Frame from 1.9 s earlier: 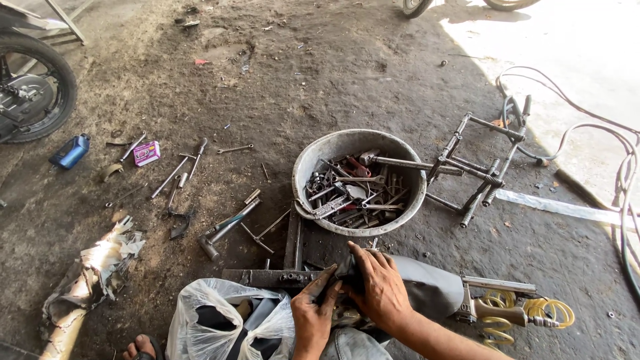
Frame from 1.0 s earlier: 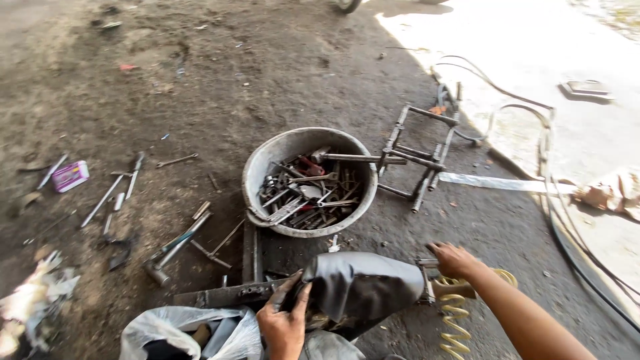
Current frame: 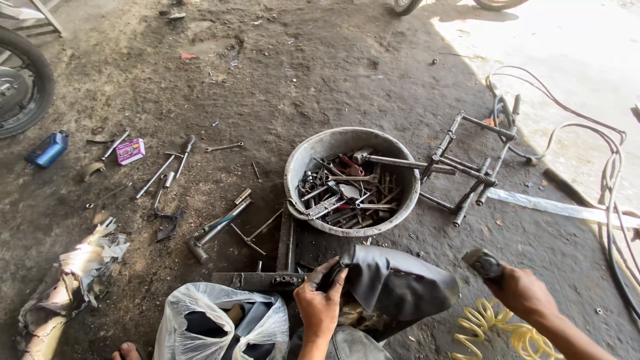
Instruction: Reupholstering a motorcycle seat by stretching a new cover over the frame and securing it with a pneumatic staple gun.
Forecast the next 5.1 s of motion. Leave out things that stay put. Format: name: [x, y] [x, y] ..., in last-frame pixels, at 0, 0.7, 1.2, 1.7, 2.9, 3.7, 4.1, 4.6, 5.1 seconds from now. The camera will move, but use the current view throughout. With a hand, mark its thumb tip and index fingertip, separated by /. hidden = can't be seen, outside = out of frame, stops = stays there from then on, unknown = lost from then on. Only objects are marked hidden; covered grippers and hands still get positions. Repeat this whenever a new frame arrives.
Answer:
motorcycle seat with dark grey vinyl cover: [390, 290] [361, 300] [359, 300] [357, 300] [402, 288] [384, 293] [381, 299] [378, 299] [372, 289]
pneumatic staple gun with yellow coiled hose: [495, 272] [397, 269] [398, 268] [394, 267] [513, 315] [541, 314] stops
left hand: [345, 273]/[337, 261] [352, 273]/[345, 261] [352, 274]/[344, 260] [349, 272]/[342, 260] [346, 279]/[363, 247] [363, 282]/[339, 245] [354, 283]/[337, 254] [348, 283]/[337, 253] [342, 282]/[329, 258]
right hand: [489, 281]/[500, 291] [397, 286]/[401, 280] [392, 283]/[397, 275] [389, 280]/[394, 277] [507, 316]/[506, 309] [360, 283]/[353, 243] [355, 282]/[350, 244] [360, 282]/[351, 246] [369, 286]/[365, 235]

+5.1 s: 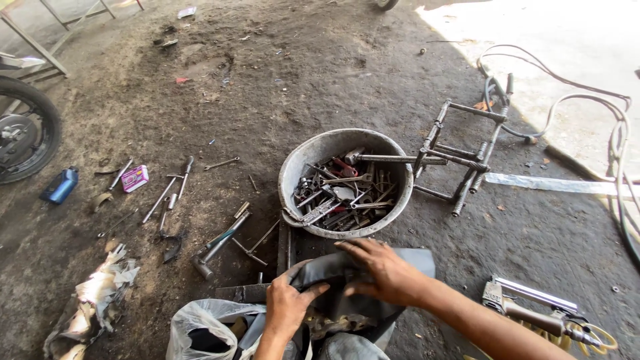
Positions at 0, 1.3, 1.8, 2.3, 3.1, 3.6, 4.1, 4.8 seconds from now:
motorcycle seat with dark grey vinyl cover: [356, 295] [350, 292] [344, 290] [341, 290] [343, 294] [337, 298] [348, 286] [357, 282]
pneumatic staple gun with yellow coiled hose: [525, 306] [413, 282] [383, 273] [379, 276] [373, 283] [365, 281] [397, 292] [512, 296]
left hand: [326, 291]/[313, 267] [336, 286]/[314, 257] [341, 281]/[317, 255] [341, 284]/[318, 256] [347, 282]/[323, 261] [335, 283]/[322, 259] [335, 292]/[313, 256] [321, 305]/[314, 260]
right hand: [351, 293]/[344, 241] [422, 302]/[401, 285] [386, 292]/[391, 281] [386, 289]/[393, 283] [379, 298]/[392, 292] [367, 297]/[379, 292] [404, 305]/[392, 291] [508, 297]/[510, 295]

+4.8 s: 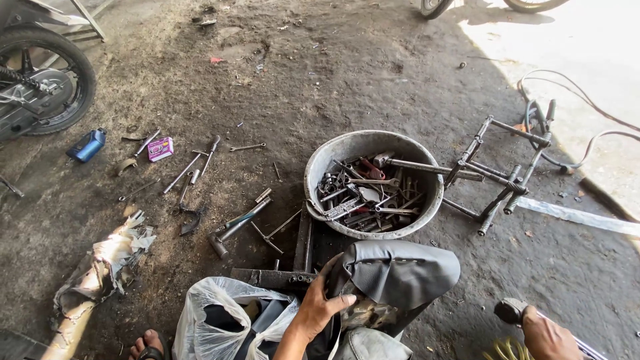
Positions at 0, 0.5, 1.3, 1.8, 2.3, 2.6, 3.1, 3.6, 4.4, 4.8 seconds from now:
motorcycle seat with dark grey vinyl cover: [390, 285] [386, 287] [406, 327] [415, 329] [414, 334] [412, 339] [407, 341] [417, 342] [419, 338] [422, 338]
pneumatic staple gun with yellow coiled hose: [535, 325] [569, 326] stops
left hand: [352, 302]/[346, 257] [352, 294]/[342, 261] [375, 289]/[374, 279] [397, 278]/[391, 276] [393, 277]/[390, 275] [397, 293]/[398, 283] [399, 296]/[400, 291] [399, 299]/[402, 292] [404, 294]/[408, 289] [413, 291]/[404, 290]
right hand: [530, 325]/[532, 324] [406, 288]/[402, 234] [413, 300]/[416, 282] [402, 276]/[396, 273] [401, 275]/[397, 272] [405, 288]/[402, 283] [411, 303]/[404, 292] [419, 297]/[410, 276] [411, 289]/[414, 290] [407, 285]/[411, 278]

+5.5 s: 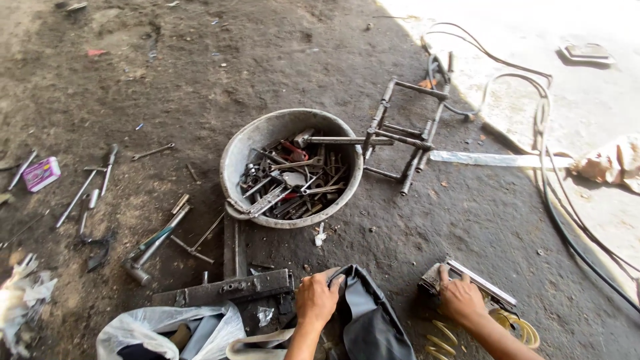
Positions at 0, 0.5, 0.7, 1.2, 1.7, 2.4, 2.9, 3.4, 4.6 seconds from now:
motorcycle seat with dark grey vinyl cover: [358, 320] [353, 322] [354, 324] [352, 327] [350, 329] [352, 329] [350, 331] [350, 330] [348, 326]
pneumatic staple gun with yellow coiled hose: [462, 288] [433, 271] [401, 273] [379, 267] [372, 268] [373, 267] [364, 270] [362, 269] [359, 260]
right hand: [448, 291]/[446, 263] [438, 276]/[429, 260] [406, 275]/[406, 270] [394, 263]/[397, 265] [387, 270]/[393, 272] [392, 273]/[388, 272] [382, 278]/[381, 275] [378, 279]/[377, 275] [377, 267]/[374, 265]

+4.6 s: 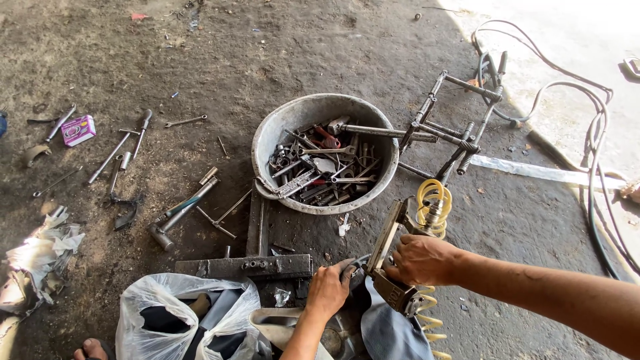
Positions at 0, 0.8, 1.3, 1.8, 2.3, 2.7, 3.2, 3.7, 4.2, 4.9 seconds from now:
pneumatic staple gun with yellow coiled hose: [398, 255] [413, 262] [389, 255] [382, 254] [381, 258] [373, 255] [370, 258] [364, 267] [360, 267] [353, 274]
left hand: [355, 268]/[352, 261] [339, 270]/[345, 276] [336, 271]/[343, 269] [338, 271]/[342, 260] [338, 271]/[337, 259] [340, 273]/[337, 256] [335, 286]/[339, 258] [333, 277]/[339, 254] [321, 259]/[317, 239] [318, 259]/[315, 239]
right hand: [406, 266]/[404, 262] [414, 273]/[411, 268] [388, 269]/[393, 265] [383, 267]/[387, 262] [387, 273]/[390, 268] [379, 268]/[381, 263] [372, 269]/[376, 266] [375, 282]/[374, 275] [366, 278]/[368, 272] [366, 288]/[365, 279]

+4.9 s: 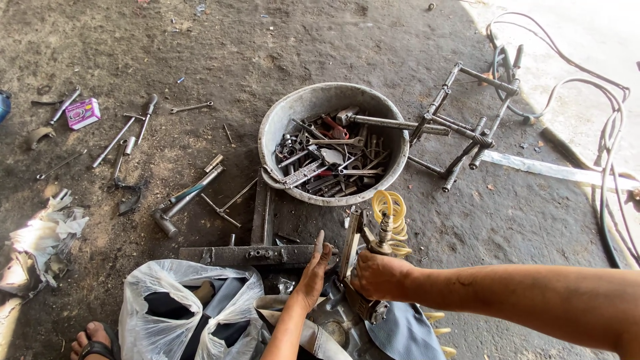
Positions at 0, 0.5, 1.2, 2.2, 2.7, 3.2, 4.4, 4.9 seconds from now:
motorcycle seat with dark grey vinyl cover: [372, 322] [369, 319] [372, 299] [365, 283] [361, 276] [349, 293] [379, 303] [389, 295]
pneumatic staple gun with yellow coiled hose: [364, 265] [370, 269] [492, 298] [510, 299] stops
left hand: [328, 249]/[323, 230] [312, 246]/[321, 231] [356, 249]/[346, 249] unknown
right hand: [373, 280]/[373, 271] [381, 280]/[375, 276] [473, 310]/[480, 308] [437, 235]/[449, 204] [363, 217]/[366, 209] [353, 272]/[348, 255] [353, 276]/[344, 230] [340, 288]/[330, 266]

